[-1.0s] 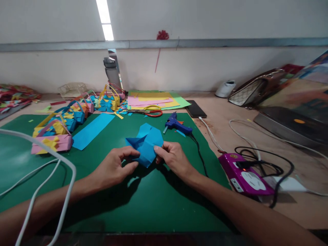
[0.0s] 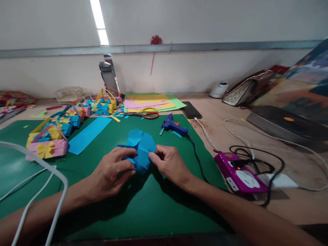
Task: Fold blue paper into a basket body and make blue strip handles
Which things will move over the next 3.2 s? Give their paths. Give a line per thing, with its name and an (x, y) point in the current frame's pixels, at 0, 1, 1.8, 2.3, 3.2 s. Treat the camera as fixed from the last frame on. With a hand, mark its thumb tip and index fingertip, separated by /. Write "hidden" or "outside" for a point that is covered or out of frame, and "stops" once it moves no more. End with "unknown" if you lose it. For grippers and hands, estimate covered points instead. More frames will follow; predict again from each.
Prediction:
blue folded paper basket body: (140, 149) (139, 150) (137, 154) (140, 157) (129, 146)
left hand: (133, 167)/(133, 170) (132, 167)/(133, 173) (134, 171)/(136, 179) (137, 174)/(140, 181) (132, 145)/(138, 141)
right hand: (151, 153)/(161, 161) (149, 158)/(159, 167) (146, 160)/(140, 155) (146, 158)/(137, 150) (150, 154)/(143, 144)

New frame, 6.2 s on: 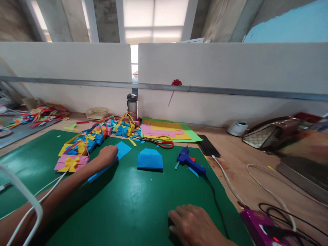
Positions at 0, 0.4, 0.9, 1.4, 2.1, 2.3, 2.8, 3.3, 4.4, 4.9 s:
blue rectangular paper strip: hidden (103, 181) (136, 184) (146, 193) (150, 195) (152, 198) (153, 195) (152, 191) stops
right hand: (174, 219)/(176, 227) (173, 225)/(176, 230) (167, 204)/(163, 206) (164, 209)/(160, 206) (161, 220)/(160, 211) (172, 213)/(168, 220) (177, 196)/(171, 194) (176, 195)/(172, 188) (178, 196)/(174, 201) (177, 195)/(173, 198)

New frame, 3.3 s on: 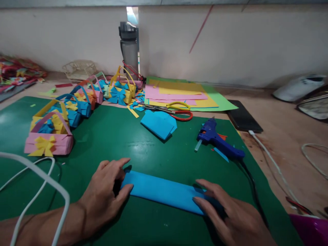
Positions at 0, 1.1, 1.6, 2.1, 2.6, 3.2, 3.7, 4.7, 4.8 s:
blue rectangular paper strip: (164, 192) (164, 192) (164, 190) (165, 191) (174, 197) (173, 196) (170, 194) (163, 191) (163, 191)
left hand: (128, 179)/(130, 161) (129, 179)/(131, 184) (126, 182)/(131, 180) (130, 184)/(130, 185) (129, 189)/(163, 192) (128, 188)/(161, 190) (134, 194)/(158, 189) outside/(188, 202) outside/(193, 204)
right hand: (203, 197)/(194, 181) (204, 195)/(196, 198) (204, 195)/(194, 194) unknown

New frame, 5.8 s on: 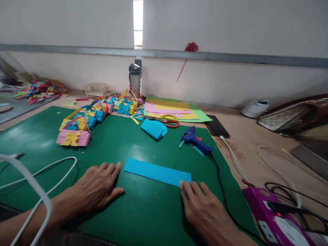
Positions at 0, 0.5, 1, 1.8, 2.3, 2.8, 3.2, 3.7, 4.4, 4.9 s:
blue rectangular paper strip: (157, 173) (157, 170) (154, 172) (154, 169) (169, 147) (157, 174) (157, 163) (157, 168) (157, 176) (140, 155)
left hand: (120, 182)/(120, 166) (160, 188)/(160, 177) (152, 179)/(152, 181) (150, 177)/(157, 173) (133, 141)/(134, 145) (152, 180)/(158, 174) (136, 161)/(142, 157) (148, 178)/(151, 162) (149, 177)/(152, 178) (134, 154)/(138, 156)
right hand: (191, 196)/(184, 192) (184, 188)/(179, 192) (169, 182)/(161, 175) (169, 179)/(163, 171) (191, 157)/(191, 162) (174, 184)/(165, 176) (181, 174)/(172, 169) (178, 177)/(168, 172) (175, 185)/(166, 178) (184, 166)/(179, 163)

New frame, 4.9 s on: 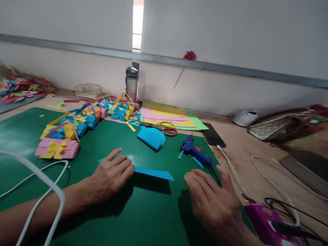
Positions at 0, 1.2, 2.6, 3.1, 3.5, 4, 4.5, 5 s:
blue rectangular paper strip: (137, 170) (152, 186) (149, 180) (151, 178) (150, 179) (149, 181) (138, 178) (128, 179)
utility knife: hidden hidden hidden (151, 125) (152, 125) (153, 124) (157, 137) (178, 180)
left hand: (130, 171)/(135, 171) (137, 194)/(147, 181) (151, 203)/(164, 190) (149, 193)/(150, 191) (151, 188)/(149, 188) (150, 187)/(147, 188) (140, 182)/(137, 188) (132, 183)/(126, 188)
right hand: (187, 186)/(181, 181) (166, 196)/(158, 183) (161, 133)/(161, 127) (151, 127)/(151, 122) unknown

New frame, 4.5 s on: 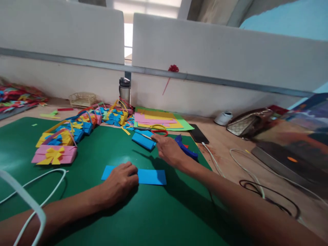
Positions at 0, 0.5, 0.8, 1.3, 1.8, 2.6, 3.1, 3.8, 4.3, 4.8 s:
blue rectangular paper strip: (135, 176) (126, 177) (124, 178) (125, 179) (126, 177) (129, 176) (136, 177) (136, 181) stops
utility knife: (150, 138) (170, 174) (171, 180) (173, 184) (172, 192) (170, 184) (173, 180) (173, 181) (173, 183) (167, 184)
left hand: (137, 179)/(135, 185) (129, 180)/(124, 186) (128, 182)/(123, 188) (128, 183)/(123, 187) (132, 186)/(131, 181) (138, 175)/(143, 176) (145, 182)/(150, 176) (131, 180)/(156, 176) stops
right hand: (155, 146)/(152, 141) (182, 179)/(175, 176) (186, 185)/(178, 183) (186, 188)/(178, 187) (184, 194)/(181, 200) (184, 184)/(174, 184) (186, 181)/(176, 179) (188, 180)/(176, 180) (189, 183)/(175, 183) (184, 185)/(170, 186)

